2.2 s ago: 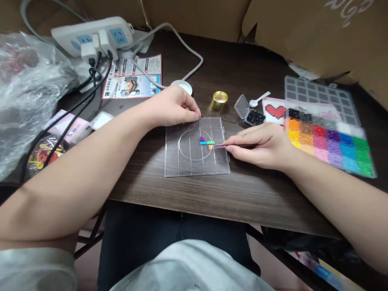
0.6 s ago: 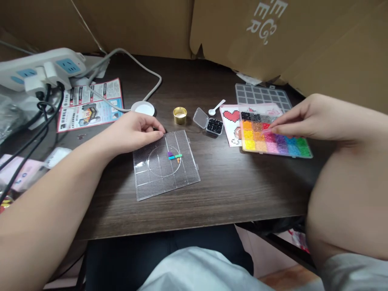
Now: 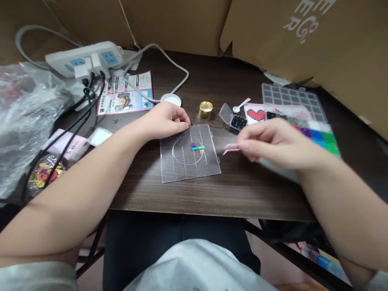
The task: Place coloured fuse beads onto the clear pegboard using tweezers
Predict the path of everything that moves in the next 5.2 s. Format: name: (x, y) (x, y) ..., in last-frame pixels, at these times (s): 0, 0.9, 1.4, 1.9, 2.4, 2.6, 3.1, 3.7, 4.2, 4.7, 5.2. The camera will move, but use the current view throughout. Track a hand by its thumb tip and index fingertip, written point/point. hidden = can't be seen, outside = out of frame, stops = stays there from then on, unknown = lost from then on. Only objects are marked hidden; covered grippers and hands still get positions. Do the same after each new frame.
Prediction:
pink tweezers: (234, 146) (215, 148) (216, 147) (215, 149) (215, 149) (215, 150) (315, 126) (306, 126) (228, 147) (216, 146) (215, 147)
right hand: (233, 151)/(240, 155) (212, 151)/(207, 152) (212, 152)/(208, 151) (212, 153)/(209, 152) (213, 153)/(208, 153) (213, 152)/(208, 153) (311, 134)/(315, 126) (309, 130)/(306, 126) (227, 151)/(222, 146) (215, 150)/(212, 150) (215, 150)/(209, 151)

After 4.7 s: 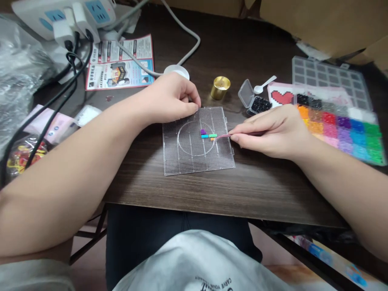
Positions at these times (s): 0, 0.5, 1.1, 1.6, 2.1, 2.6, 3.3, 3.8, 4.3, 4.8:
pink tweezers: (230, 135) (230, 136) (231, 136) (231, 137) (343, 109) (341, 117) (342, 120) (344, 117) (352, 101) (231, 134)
right hand: (229, 140)/(225, 140) (229, 139)/(222, 141) (226, 140)/(221, 139) (226, 140)/(221, 141) (336, 113)/(340, 107) (348, 119)/(338, 120) (337, 124)/(339, 122) (331, 116)/(337, 124) (338, 106)/(337, 108) (227, 139)/(223, 140)

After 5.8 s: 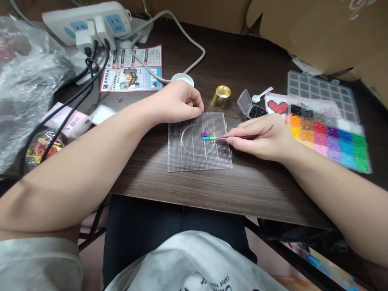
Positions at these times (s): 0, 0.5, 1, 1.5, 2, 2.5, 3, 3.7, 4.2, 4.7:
pink tweezers: (229, 137) (228, 138) (228, 139) (230, 139) (337, 124) (337, 128) (245, 130) (232, 134) (230, 135) (355, 99)
right hand: (224, 141)/(219, 141) (225, 141)/(219, 140) (225, 141)/(219, 142) (228, 141)/(222, 144) (331, 129)/(331, 126) (347, 131)/(335, 130) (242, 135)/(239, 130) (230, 137)/(224, 139) (229, 137)/(223, 139) (354, 104)/(356, 93)

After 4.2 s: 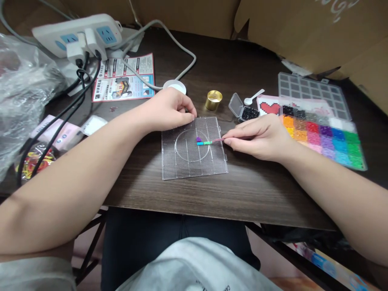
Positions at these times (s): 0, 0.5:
pink tweezers: (224, 139) (344, 98)
right hand: (223, 141)/(217, 143) (343, 103)/(345, 92)

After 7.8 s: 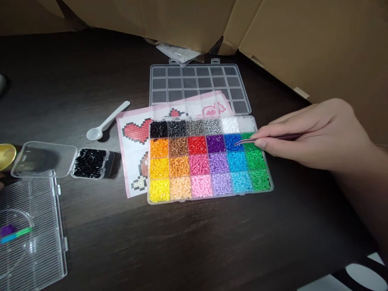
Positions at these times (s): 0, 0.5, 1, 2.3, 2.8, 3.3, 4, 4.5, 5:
pink tweezers: (258, 140) (268, 145) (273, 162) outside outside (14, 251) (18, 253) (6, 260) (124, 265)
right hand: (251, 141)/(251, 139) (264, 146)/(258, 143) (273, 156)/(270, 147) outside outside (17, 262)/(22, 258) (12, 262)/(20, 262) (10, 263)/(9, 273) (97, 288)/(145, 252)

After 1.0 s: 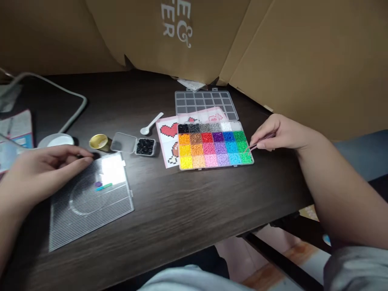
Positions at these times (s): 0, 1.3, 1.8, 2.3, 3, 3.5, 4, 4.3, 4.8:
pink tweezers: (253, 148) (79, 213) (99, 195) (107, 192) (109, 193) (105, 194) (175, 189) (239, 167) (237, 165)
left hand: (91, 159)/(89, 158) (92, 179)/(98, 170) (84, 179)/(91, 172) (80, 182)/(86, 176) (84, 181)/(89, 173) (82, 181)/(91, 172) (84, 177)/(94, 168) (83, 180)/(96, 171) (85, 178)/(95, 170)
right hand: (252, 144)/(251, 140) (70, 232)/(81, 223) (99, 198)/(94, 204) (108, 198)/(107, 199) (105, 198)/(106, 201) (106, 197)/(105, 204) (164, 198)/(182, 190) (240, 163)/(243, 169) (236, 163)/(241, 169)

